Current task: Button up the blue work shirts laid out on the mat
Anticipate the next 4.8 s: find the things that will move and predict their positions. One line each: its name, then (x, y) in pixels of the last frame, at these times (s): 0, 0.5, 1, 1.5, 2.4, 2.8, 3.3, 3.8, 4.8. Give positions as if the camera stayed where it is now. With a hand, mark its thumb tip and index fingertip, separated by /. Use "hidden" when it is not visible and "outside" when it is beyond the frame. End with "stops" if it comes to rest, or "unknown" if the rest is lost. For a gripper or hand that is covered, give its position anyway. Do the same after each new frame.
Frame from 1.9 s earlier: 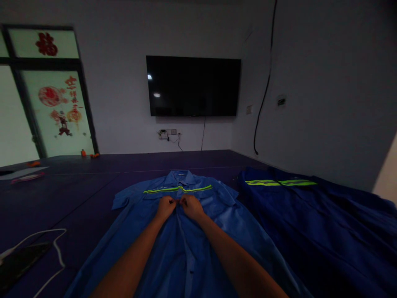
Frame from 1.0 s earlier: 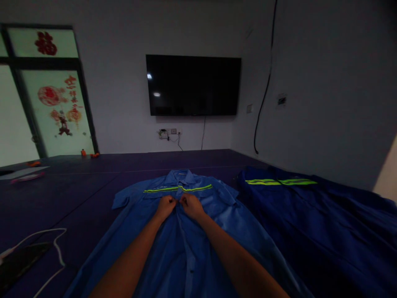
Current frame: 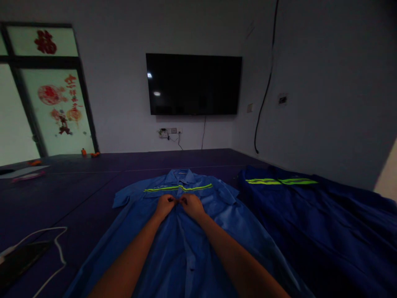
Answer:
light blue short-sleeved work shirt with reflective stripe: (184, 228) (183, 229) (183, 229) (183, 229) (183, 229) (182, 229) (184, 234) (182, 237) (182, 237)
left hand: (176, 201)/(177, 204) (177, 202)/(177, 204) (178, 203)/(178, 203) (179, 205)/(177, 204) (178, 205)/(177, 204) (179, 203)/(177, 204) (176, 205)/(179, 211) (177, 233)/(183, 229) (178, 224)/(181, 229)
right hand: (182, 203)/(179, 202) (183, 202)/(180, 202) (183, 201)/(180, 203) (184, 202)/(180, 203) (184, 203)/(180, 203) (183, 201)/(180, 201) (183, 218)/(178, 208) (178, 230)/(186, 230) (185, 226)/(183, 225)

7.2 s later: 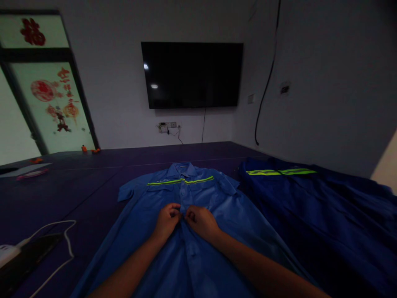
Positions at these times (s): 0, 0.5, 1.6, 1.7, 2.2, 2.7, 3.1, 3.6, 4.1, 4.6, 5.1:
left hand: (181, 215)/(181, 207) (183, 214)/(182, 206) (183, 219)/(185, 208) (183, 219)/(185, 208) (183, 220)/(186, 210) (190, 219)/(184, 221) (187, 264)/(189, 251) (191, 270)/(190, 256) (189, 261)/(188, 252) (187, 262)/(189, 260) (183, 261)/(188, 262)
right hand: (188, 219)/(186, 219) (187, 216)/(185, 215) (189, 214)/(188, 216) (189, 214)/(188, 216) (188, 213)/(188, 216) (193, 212)/(193, 213) (188, 265)/(207, 262) (198, 260)/(208, 263) (195, 245)/(194, 243) (196, 247)/(196, 248) (195, 264)/(196, 257)

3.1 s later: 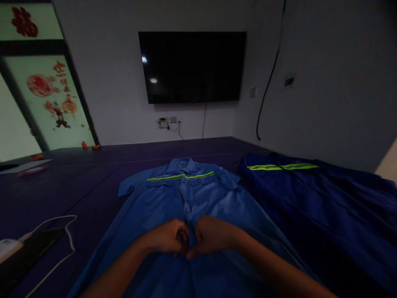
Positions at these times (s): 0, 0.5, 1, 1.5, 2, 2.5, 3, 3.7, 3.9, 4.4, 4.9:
left hand: (187, 257)/(190, 244) (192, 262)/(191, 249) (189, 254)/(188, 245) (187, 255)/(190, 253) (184, 254)/(188, 255) (184, 252)/(189, 253) (183, 256)/(189, 251) (183, 251)/(188, 247) stops
right hand: (188, 258)/(208, 255) (198, 253)/(208, 256) (195, 239)/(194, 236) (197, 241)/(196, 241) (195, 257)/(196, 250) (196, 256)/(195, 253) (195, 258)/(194, 255) (194, 252)/(194, 250) stops

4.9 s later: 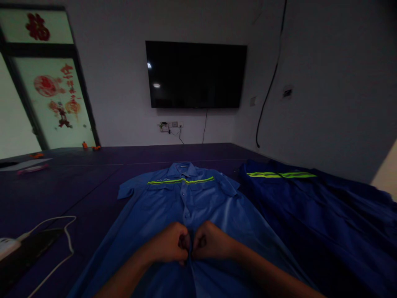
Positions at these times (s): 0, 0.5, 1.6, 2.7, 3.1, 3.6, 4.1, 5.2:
light blue short-sleeved work shirt with reflective stripe: (189, 223) (188, 224) (188, 223) (187, 231) (187, 232) (187, 232) (187, 231) (189, 228)
left hand: (183, 259)/(188, 251) (182, 261)/(187, 254) (193, 243)/(189, 241) (187, 255)/(188, 239) (186, 254)/(189, 234) (188, 263)/(194, 233) (188, 255)/(194, 229) (188, 255)/(196, 234)
right hand: (194, 259)/(194, 257) (193, 259)/(192, 259) (195, 256)/(192, 259) (193, 268)/(193, 256) (197, 256)/(193, 259) (199, 254)/(193, 253) (200, 250)/(193, 249) (200, 252)/(195, 254)

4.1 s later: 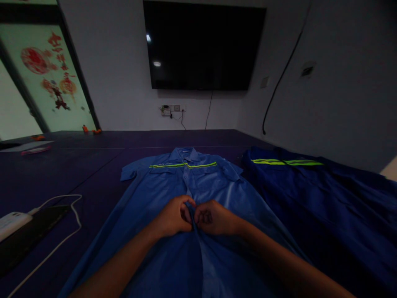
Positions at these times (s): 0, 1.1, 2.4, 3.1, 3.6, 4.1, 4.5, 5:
left hand: (190, 232)/(197, 210) (191, 232)/(199, 214) (187, 232)/(194, 231) (187, 233)/(191, 232) (188, 234)/(189, 234) (185, 233)/(187, 235) stops

